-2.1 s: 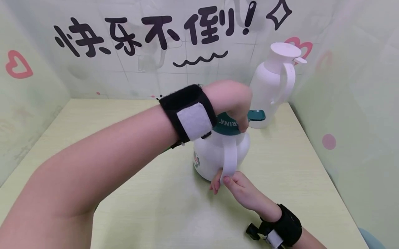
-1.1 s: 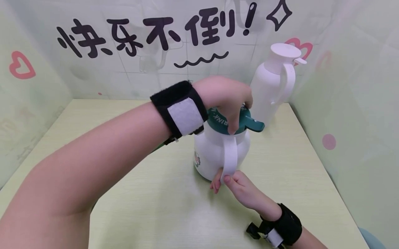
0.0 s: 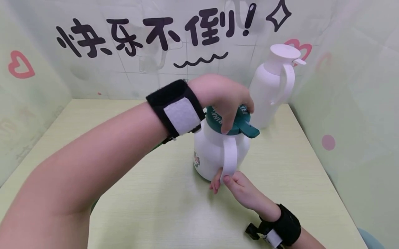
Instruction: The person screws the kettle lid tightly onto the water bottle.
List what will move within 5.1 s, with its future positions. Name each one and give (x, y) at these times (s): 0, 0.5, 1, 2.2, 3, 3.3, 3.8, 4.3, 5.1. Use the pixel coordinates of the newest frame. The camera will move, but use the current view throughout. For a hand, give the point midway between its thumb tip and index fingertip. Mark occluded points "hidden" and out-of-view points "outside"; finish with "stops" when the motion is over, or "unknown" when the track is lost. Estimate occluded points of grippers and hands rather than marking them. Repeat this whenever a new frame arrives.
left hand: (231, 124) (251, 127) (244, 129) (240, 131) (242, 128) (241, 128) (240, 129) (239, 129) (233, 108)

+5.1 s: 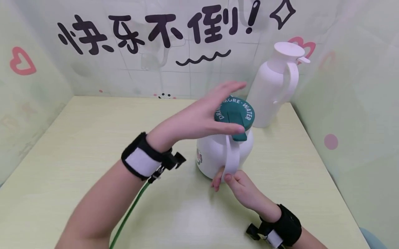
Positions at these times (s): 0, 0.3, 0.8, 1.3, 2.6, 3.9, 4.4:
green kettle lid with white lettering: (234, 114) (234, 114) (234, 114) (232, 114) (242, 112) (313, 97) (312, 105)
round white kettle with handle and sticker: (224, 149) (223, 148) (224, 147) (224, 147) (232, 147) (289, 132) (290, 136)
left hand: (238, 106) (202, 116) (202, 143) (202, 144) (211, 144) (267, 129) (268, 133)
right hand: (214, 179) (214, 180) (217, 180) (215, 174) (233, 173) (299, 158) (300, 161)

